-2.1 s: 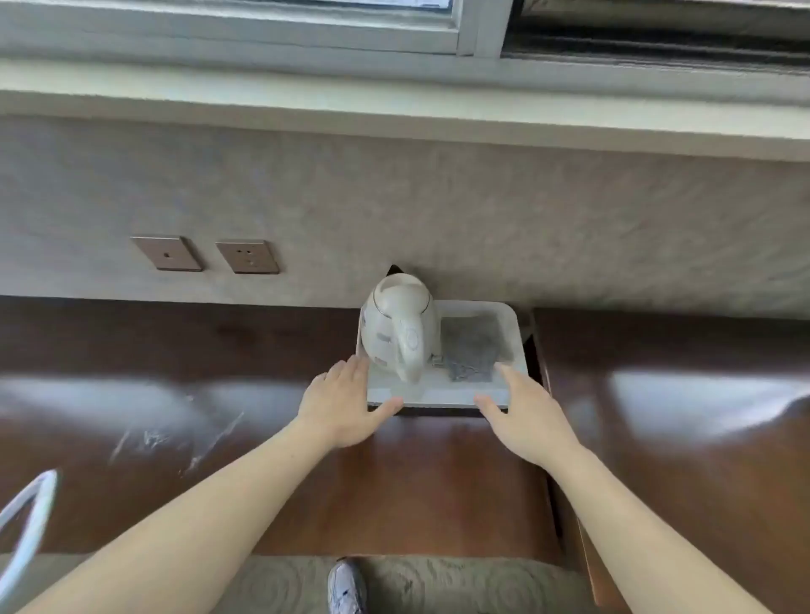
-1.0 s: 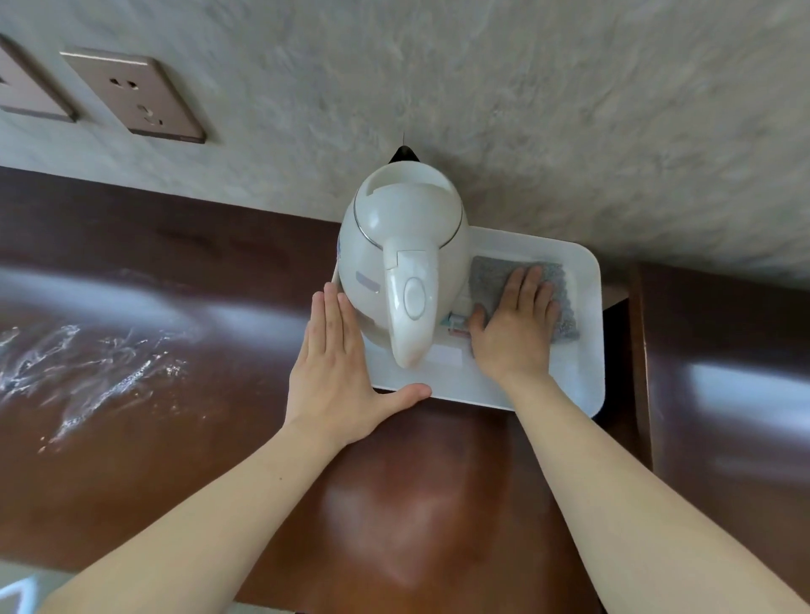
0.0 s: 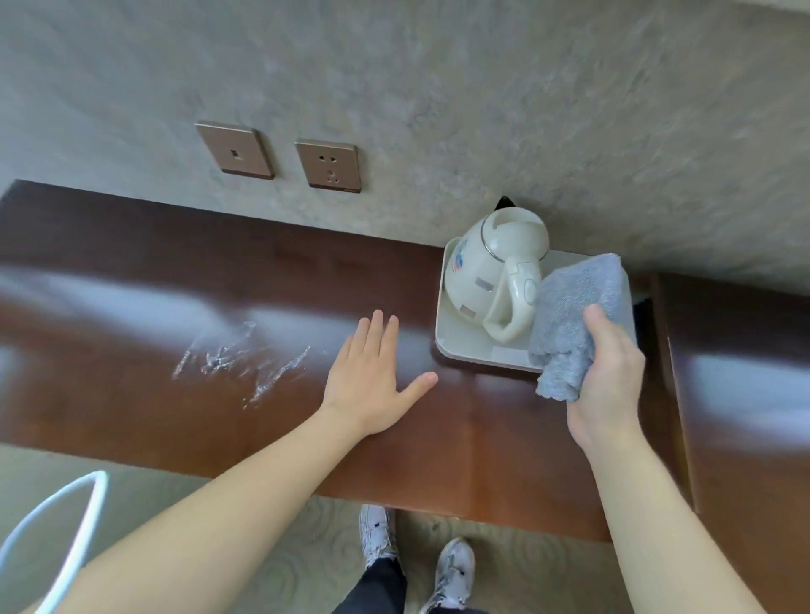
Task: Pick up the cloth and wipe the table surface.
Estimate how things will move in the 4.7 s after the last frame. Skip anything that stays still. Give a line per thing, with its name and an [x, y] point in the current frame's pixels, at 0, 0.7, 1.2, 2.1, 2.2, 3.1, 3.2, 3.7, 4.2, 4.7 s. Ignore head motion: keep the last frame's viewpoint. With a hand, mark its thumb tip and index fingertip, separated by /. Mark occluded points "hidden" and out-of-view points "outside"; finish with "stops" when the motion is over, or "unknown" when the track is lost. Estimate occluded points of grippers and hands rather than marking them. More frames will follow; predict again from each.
gray cleaning cloth: [572, 323] [343, 375] [320, 337] [318, 328] [303, 334] [269, 277] [266, 275] [239, 426] [238, 332] [228, 288]
left hand: [433, 373]/[389, 314] [206, 440]/[171, 386] [158, 395]/[137, 341] [176, 394]/[150, 336] stops
right hand: [585, 309]/[563, 313] [357, 354]/[335, 359] [324, 326]/[316, 324] [285, 323]/[322, 296] [270, 335]/[302, 303] [244, 283]/[263, 255] [240, 279]/[254, 252] [207, 443]/[229, 401] [203, 344]/[233, 308] [203, 293]/[214, 265]

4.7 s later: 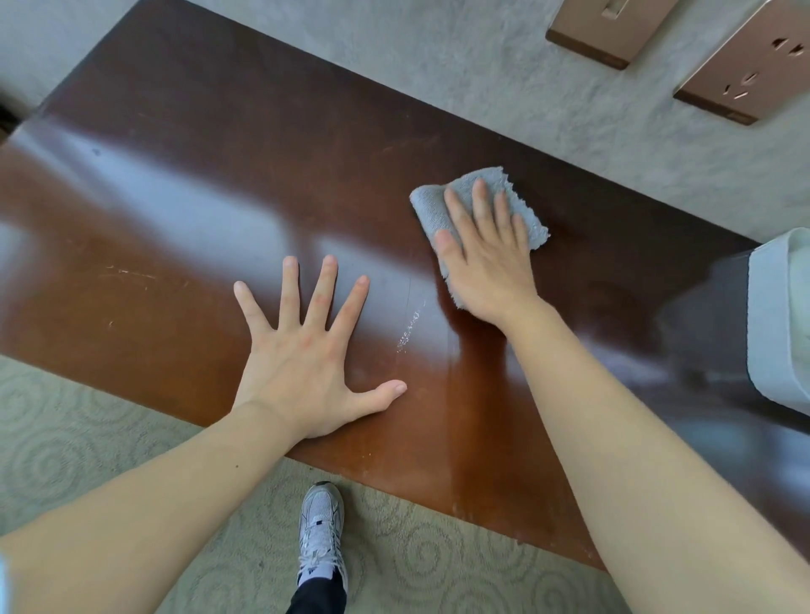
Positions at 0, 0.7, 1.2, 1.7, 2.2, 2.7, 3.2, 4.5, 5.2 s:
gray cleaning cloth: [478, 228] [468, 247] [457, 288] [437, 337] [429, 201] [420, 378] [413, 171] [590, 377] [686, 300]
left hand: [405, 372]/[356, 278] [403, 383]/[352, 278] [370, 336]/[341, 273] [346, 318]/[326, 263] [346, 319]/[325, 265] [325, 316]/[317, 266] [325, 315]/[313, 266] [376, 333]/[334, 271] [550, 367]/[526, 287]
right hand: [446, 228]/[454, 189] [433, 253]/[443, 211] [421, 301]/[429, 251] [391, 349]/[409, 296] [394, 213]/[405, 171] [366, 394]/[394, 340] [376, 187]/[392, 146] [548, 384]/[571, 340] [651, 291]/[674, 262]

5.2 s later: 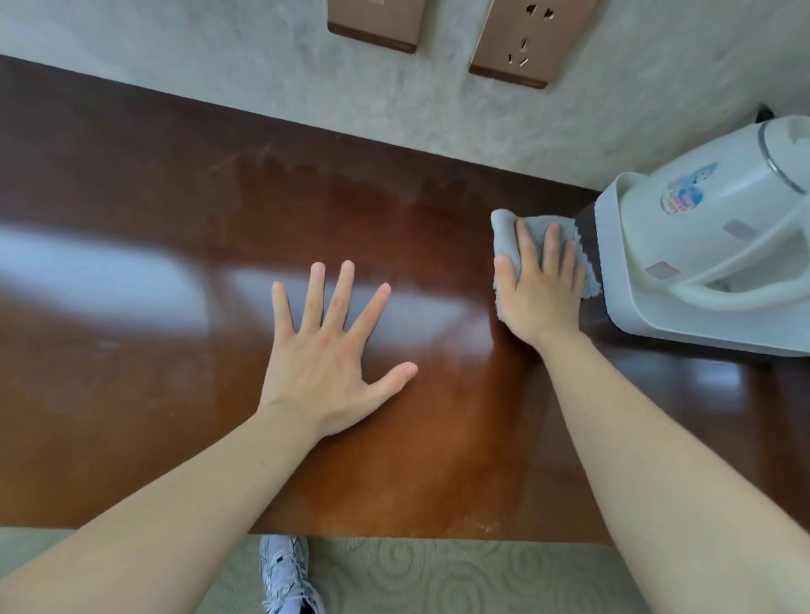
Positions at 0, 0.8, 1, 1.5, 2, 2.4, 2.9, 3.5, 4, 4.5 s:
gray cleaning cloth: [542, 260] [537, 430] [542, 287] [473, 292] [487, 401] [501, 281] [504, 335] [302, 174] [235, 151] [364, 172]
left hand: [412, 358]/[382, 283] [408, 353]/[380, 289] [407, 351]/[379, 289] [405, 347]/[383, 282] [398, 343]/[380, 282] stops
right hand: [509, 259]/[526, 225] [492, 441]/[510, 391] [508, 297]/[526, 261] [439, 318]/[449, 272] [440, 422]/[462, 368] [461, 293]/[482, 255] [460, 345]/[482, 301] [272, 202]/[261, 159] [202, 177]/[195, 131] [330, 185]/[339, 144]

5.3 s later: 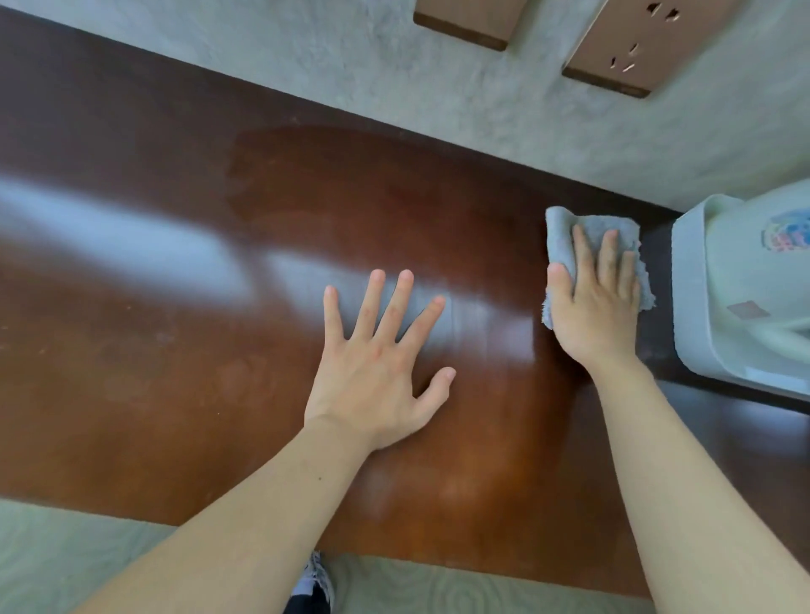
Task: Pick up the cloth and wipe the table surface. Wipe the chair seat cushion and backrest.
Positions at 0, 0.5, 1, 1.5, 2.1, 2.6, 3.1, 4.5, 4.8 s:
gray cleaning cloth: [595, 263] [586, 329] [558, 352] [538, 231] [511, 379] [465, 483] outside outside outside
left hand: [446, 366]/[431, 300] [446, 368]/[429, 301] [446, 366]/[428, 301] [446, 368]/[429, 301] [403, 381]/[385, 310] [371, 475]/[322, 389] outside outside outside
right hand: [561, 266]/[581, 232] [551, 338]/[568, 299] [525, 368]/[540, 321] [506, 243]/[516, 203] [475, 391]/[488, 338] [438, 533]/[423, 472] outside outside outside

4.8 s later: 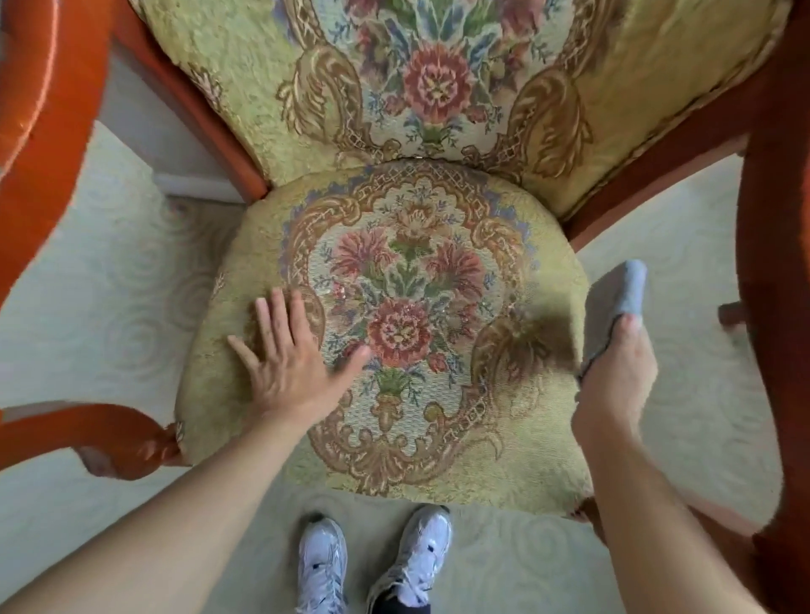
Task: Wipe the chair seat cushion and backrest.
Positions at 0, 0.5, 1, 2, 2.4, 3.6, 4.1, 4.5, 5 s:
gray cleaning cloth: [611, 314] [540, 309] [322, 279] [357, 266] [403, 304] [377, 285] [559, 281] [392, 242] [518, 279]
left hand: [367, 343]/[289, 287] [365, 343]/[296, 295] [339, 388]/[275, 318] [338, 388]/[273, 318] [339, 386]/[277, 315] [370, 337]/[311, 271] stops
right hand: [626, 319]/[605, 340] [522, 303]/[529, 279] [296, 306]/[297, 275] [344, 294]/[355, 265] [439, 311]/[426, 347] [376, 311]/[367, 294] [549, 287]/[553, 286] [378, 265]/[384, 246] [499, 289]/[514, 276]

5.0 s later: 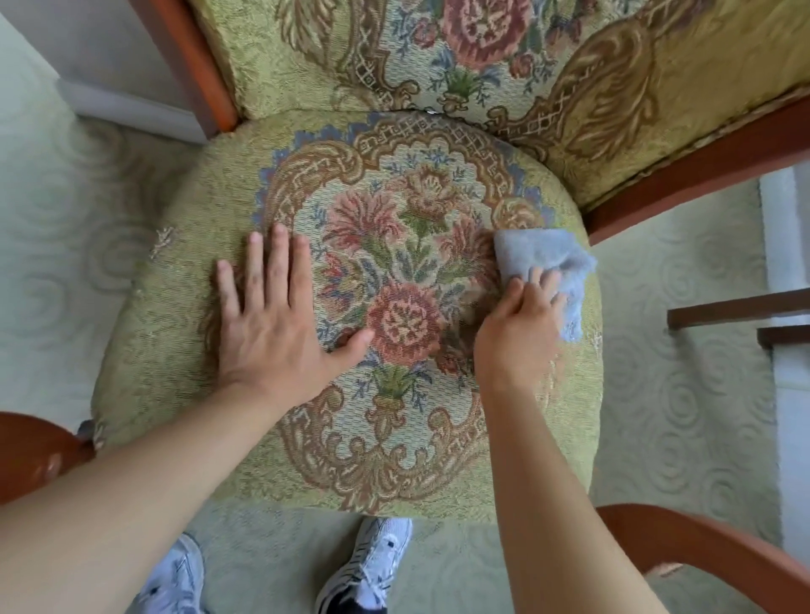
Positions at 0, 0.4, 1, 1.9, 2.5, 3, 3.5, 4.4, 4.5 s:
gray cleaning cloth: [542, 272] [338, 201] [400, 288] [427, 264] [479, 369] outside hidden outside outside
left hand: [368, 324]/[293, 234] [370, 329]/[292, 243] [351, 380]/[282, 273] [353, 379]/[283, 274] [348, 364]/[296, 280] [571, 65]/outside outside outside outside
right hand: [523, 282]/[534, 268] [341, 238]/[339, 208] [373, 327]/[385, 286] [412, 299]/[416, 261] [460, 413]/[458, 373] outside unknown

